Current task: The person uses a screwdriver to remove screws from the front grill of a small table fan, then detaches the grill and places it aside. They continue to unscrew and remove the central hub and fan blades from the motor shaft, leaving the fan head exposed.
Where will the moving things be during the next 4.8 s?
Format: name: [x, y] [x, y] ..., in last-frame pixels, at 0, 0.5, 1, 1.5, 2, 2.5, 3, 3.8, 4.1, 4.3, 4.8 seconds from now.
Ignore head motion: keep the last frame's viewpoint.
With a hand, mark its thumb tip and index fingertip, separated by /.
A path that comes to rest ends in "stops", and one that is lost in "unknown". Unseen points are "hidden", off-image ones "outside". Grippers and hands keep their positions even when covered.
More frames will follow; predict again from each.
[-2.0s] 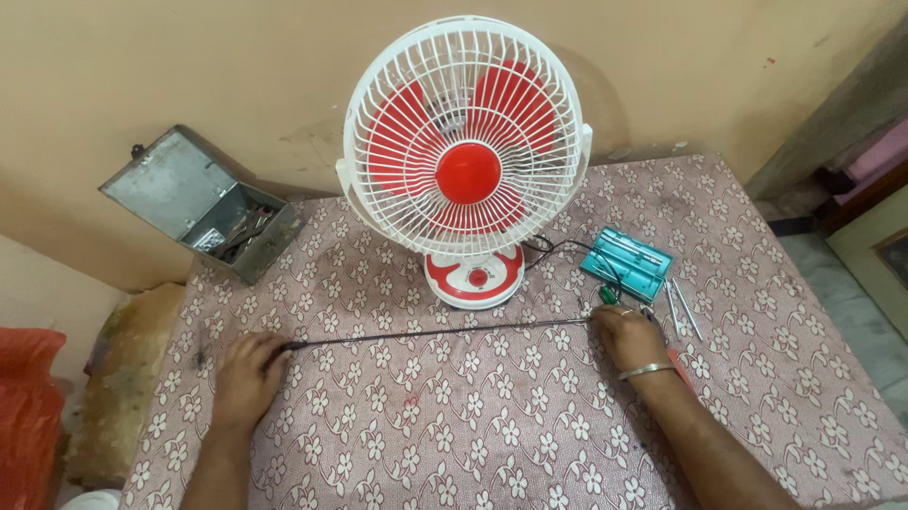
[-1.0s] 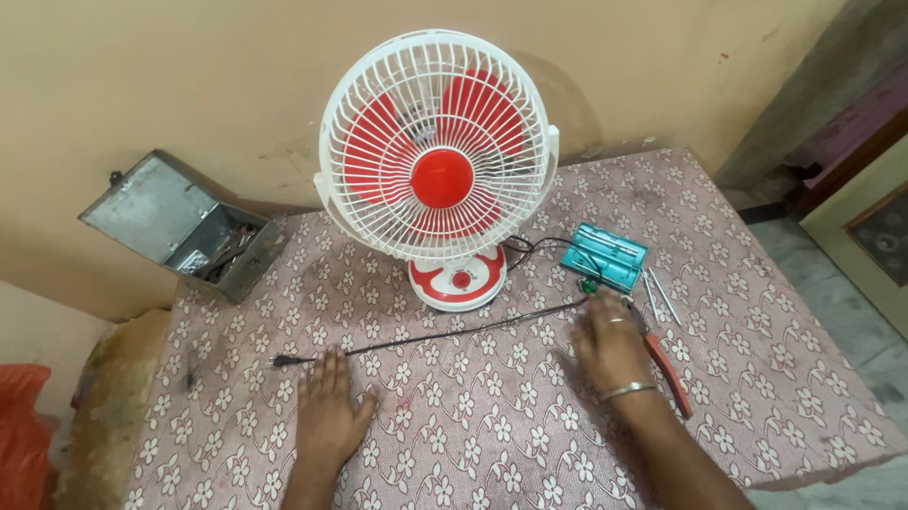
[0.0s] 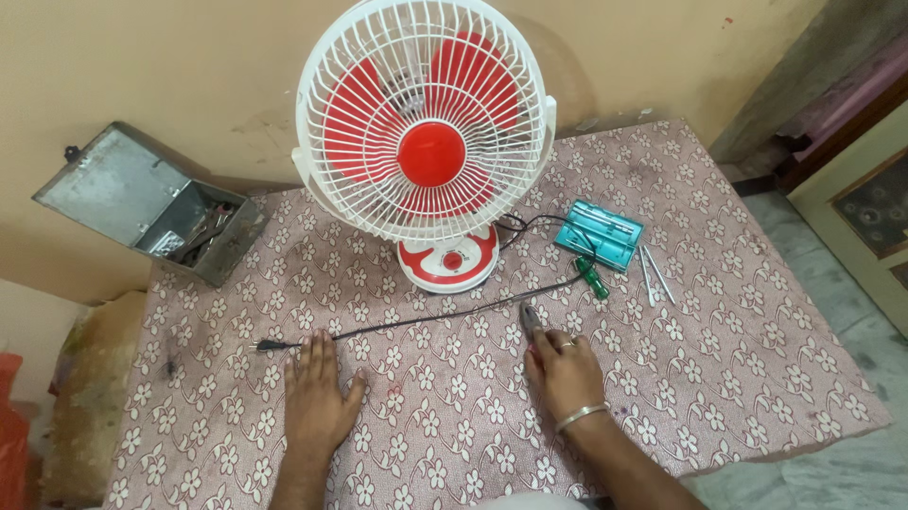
red-handled pliers: [536, 337] [547, 357] stops
teal screwdriver bit case: [599, 234] [595, 233] [611, 218] [612, 182] stops
green screwdriver handle: [592, 278] [592, 278] [592, 278] [592, 278] [595, 276] [622, 240] stops
metal screwdriver shaft: [645, 273] [645, 273] [645, 273] [645, 273] [645, 273] [647, 247] [649, 221] [651, 238] stops
metal screwdriver shaft: [660, 273] [660, 273] [660, 273] [660, 273] [660, 273] [656, 247] [652, 222] [657, 238] stops
left hand: [363, 370]/[325, 336] [363, 370]/[324, 333] [363, 370]/[325, 332] [359, 371]/[320, 337] [359, 374]/[322, 336] [358, 370]/[320, 333] [361, 370]/[324, 334] [361, 371]/[323, 335] [378, 377]/[331, 337] [407, 388]/[364, 345] [337, 257]/[270, 217]
right hand: [525, 355]/[535, 332] [618, 243]/[624, 213] [623, 227]/[634, 212] [614, 194]/[635, 186] [596, 284]/[605, 282] [631, 254]/[643, 254] [645, 233]/[649, 239] [607, 270]/[616, 269] [575, 322]/[595, 304] [541, 346]/[564, 312] [558, 172]/[569, 156]

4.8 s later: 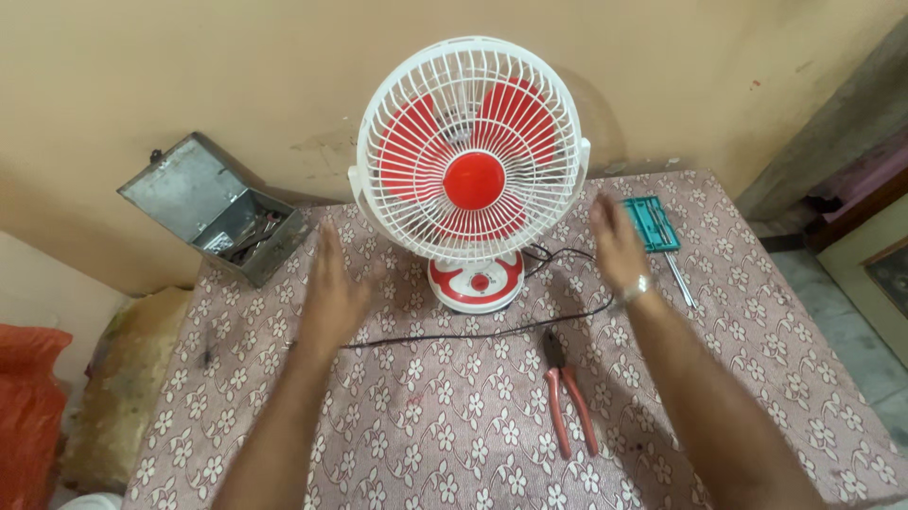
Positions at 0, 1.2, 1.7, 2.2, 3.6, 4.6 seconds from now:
green screwdriver handle: [649, 280] [649, 280] [649, 280] hidden [699, 271] [649, 276]
metal screwdriver shaft: [677, 279] [677, 279] [677, 279] hidden [687, 258] [621, 276]
left hand: [381, 263]/[324, 221] [397, 190]/[339, 157] [414, 193]/[355, 154] [376, 203]/[338, 175] [408, 272]/[392, 254] [409, 280]/[405, 277]
right hand: [593, 205]/[603, 192] [559, 158]/[590, 111] [557, 155]/[583, 118] [665, 174]/[664, 157] [690, 282]/[698, 278] [620, 272]/[618, 279]

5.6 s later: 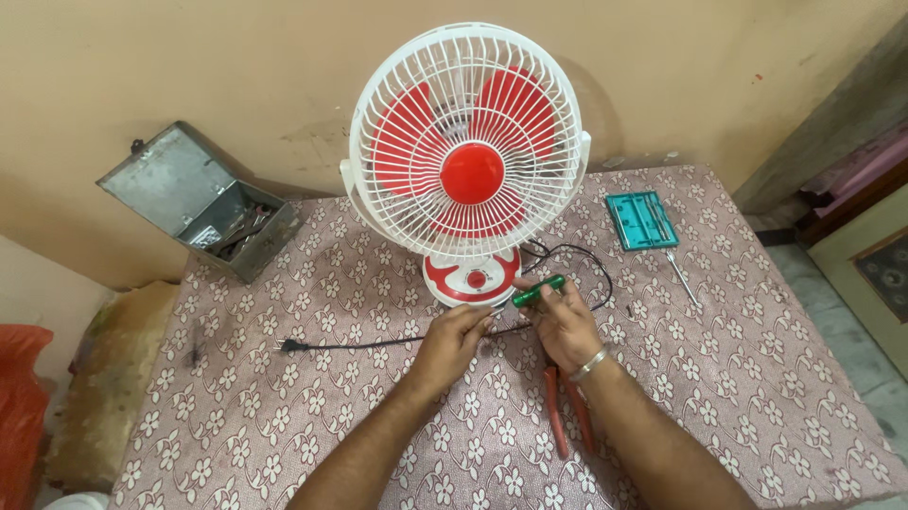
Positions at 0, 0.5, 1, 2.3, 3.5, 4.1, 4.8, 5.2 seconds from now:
green screwdriver handle: [539, 290] [533, 316] [516, 321] outside hidden hidden [636, 88] [640, 164]
metal screwdriver shaft: [498, 307] [492, 319] [490, 320] outside hidden [467, 3] [593, 87] [607, 142]
left hand: [490, 320]/[495, 306] [483, 329]/[490, 318] [479, 332]/[489, 318] [469, 106]/[401, 5] [467, 121]/[414, 23] stops
right hand: [546, 288]/[542, 283] [535, 329]/[531, 317] [533, 331]/[528, 323] outside unknown

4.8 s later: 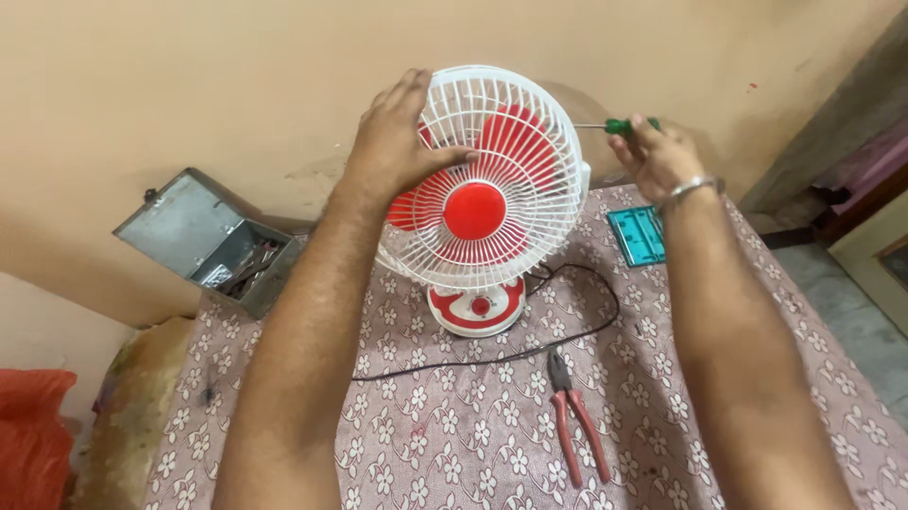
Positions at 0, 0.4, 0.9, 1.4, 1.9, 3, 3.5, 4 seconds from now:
green screwdriver handle: [631, 126] [633, 194] [660, 115] [666, 192] [705, 111] [616, 226] [614, 295] [635, 284]
metal screwdriver shaft: [589, 126] [599, 175] [602, 148] [609, 170] [625, 119] [570, 245] [558, 276] [589, 249]
right hand: [638, 117]/[628, 123] [652, 186]/[637, 188] [641, 117]/[665, 108] [669, 180]/[672, 188] [720, 96]/[706, 103] [624, 207]/[622, 213] [612, 285]/[615, 288] [630, 278]/[646, 281]

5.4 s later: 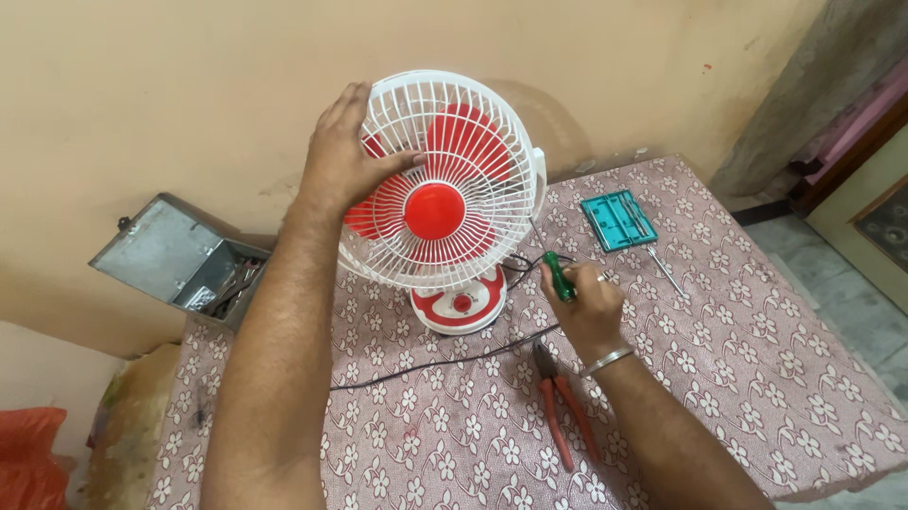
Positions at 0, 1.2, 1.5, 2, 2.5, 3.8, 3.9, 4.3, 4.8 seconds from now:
green screwdriver handle: [559, 276] [599, 242] [598, 248] [580, 238] [591, 259] [579, 243] [577, 235] [564, 224] [578, 210]
metal screwdriver shaft: [538, 235] [551, 219] [552, 222] [545, 220] [546, 234] [540, 225] [540, 222] [533, 218] [540, 215]
left hand: [426, 169]/[364, 82] [409, 122]/[361, 77] stops
right hand: [543, 269]/[564, 276] [568, 237]/[573, 223] [570, 239]/[577, 226] [557, 239]/[560, 224] [563, 256]/[563, 240] [553, 247]/[550, 229] [551, 242]/[550, 226] [544, 233]/[538, 217] [553, 221]/[554, 205]

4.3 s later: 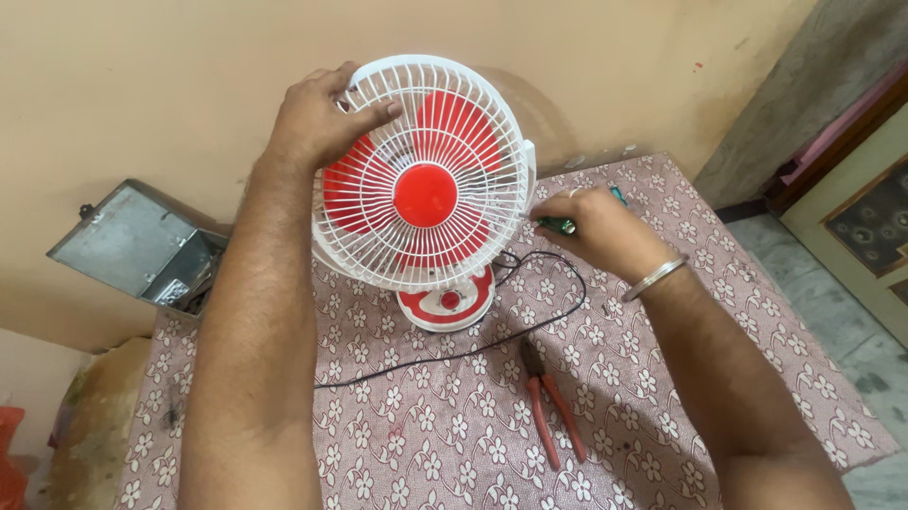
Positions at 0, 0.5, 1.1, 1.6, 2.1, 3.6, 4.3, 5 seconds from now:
green screwdriver handle: [558, 224] [570, 210] [604, 241] [585, 278] [510, 342] [602, 272] [582, 273] [523, 320]
metal screwdriver shaft: [526, 217] [532, 214] [547, 226] [536, 241] [471, 319] [548, 250] [531, 244] [481, 287]
right hand: [537, 233]/[531, 216] [546, 221]/[547, 204] [583, 236]/[579, 228] [559, 265]/[561, 251] [488, 333]/[484, 320] [574, 262]/[571, 249] [552, 263]/[552, 252] [496, 310]/[495, 299]

